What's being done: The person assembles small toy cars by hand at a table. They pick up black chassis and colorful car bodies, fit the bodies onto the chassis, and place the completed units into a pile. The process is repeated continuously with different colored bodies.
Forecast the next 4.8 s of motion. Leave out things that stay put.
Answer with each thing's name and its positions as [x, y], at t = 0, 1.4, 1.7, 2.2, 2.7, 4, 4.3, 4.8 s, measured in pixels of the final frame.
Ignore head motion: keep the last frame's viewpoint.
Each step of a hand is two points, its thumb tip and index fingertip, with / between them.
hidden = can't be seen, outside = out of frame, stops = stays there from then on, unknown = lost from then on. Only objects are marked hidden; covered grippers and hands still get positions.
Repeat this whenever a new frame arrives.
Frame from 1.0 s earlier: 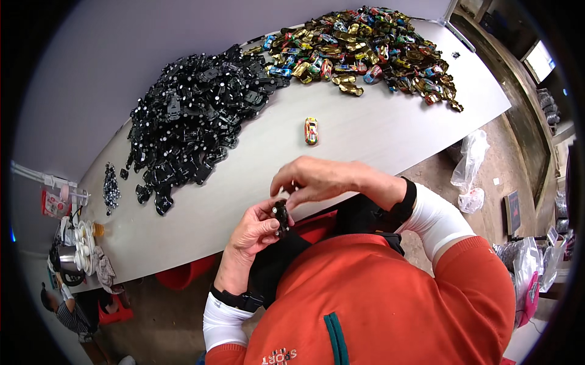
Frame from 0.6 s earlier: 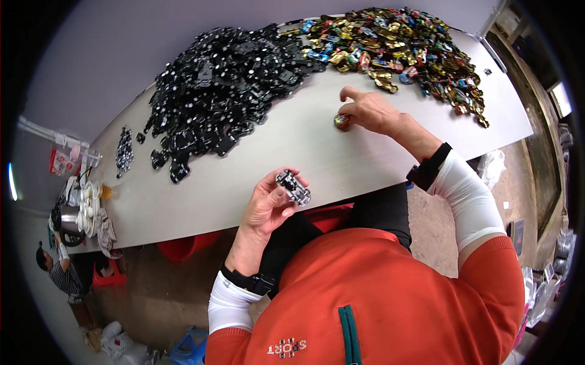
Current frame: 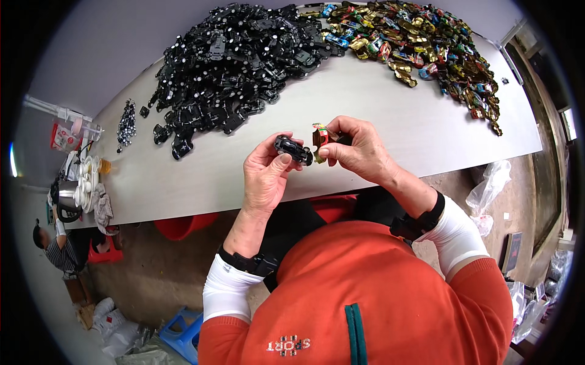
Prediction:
black toy car chassis: [292, 151] [305, 163] [306, 169] [288, 153] [289, 151] [293, 147] [288, 133] [308, 163]
red and yellow toy car body: [320, 141] [306, 164] [307, 168] [290, 145] [294, 144] [300, 142] [290, 128] [314, 154]
small dark-handled hand tool: [343, 140] hidden hidden [338, 139] hidden hidden hidden [337, 153]
left hand: [288, 153]/[289, 132] [311, 170]/[307, 145] [310, 173]/[307, 152] [282, 146]/[278, 144] [284, 145]/[289, 146] [295, 143]/[297, 142] [289, 128]/[288, 125] [311, 160]/[316, 157]
right hand: [319, 149]/[326, 143] [318, 177]/[311, 161] [315, 182]/[308, 161] [308, 157]/[315, 142] [323, 149]/[310, 146] [318, 145]/[316, 150] [310, 134]/[307, 139] [333, 155]/[324, 154]

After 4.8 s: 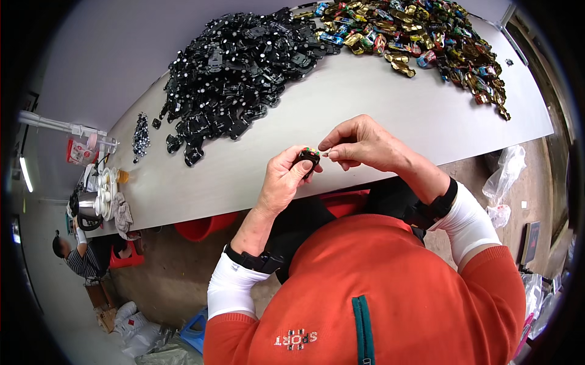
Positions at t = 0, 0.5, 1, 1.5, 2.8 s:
black toy car chassis: [308, 162] [314, 167] [308, 164] [327, 197] hidden
small dark-handled hand tool: [335, 151] [341, 150] [365, 139] [385, 131] hidden
left hand: [310, 159]/[316, 156] [318, 169]/[324, 165] [315, 164]/[322, 162] [321, 196]/[326, 197] [308, 204]/[296, 191]
right hand: [330, 153]/[322, 152] [327, 160]/[325, 161] [321, 152]/[318, 155] [381, 112]/[371, 109] [417, 93]/[412, 80]

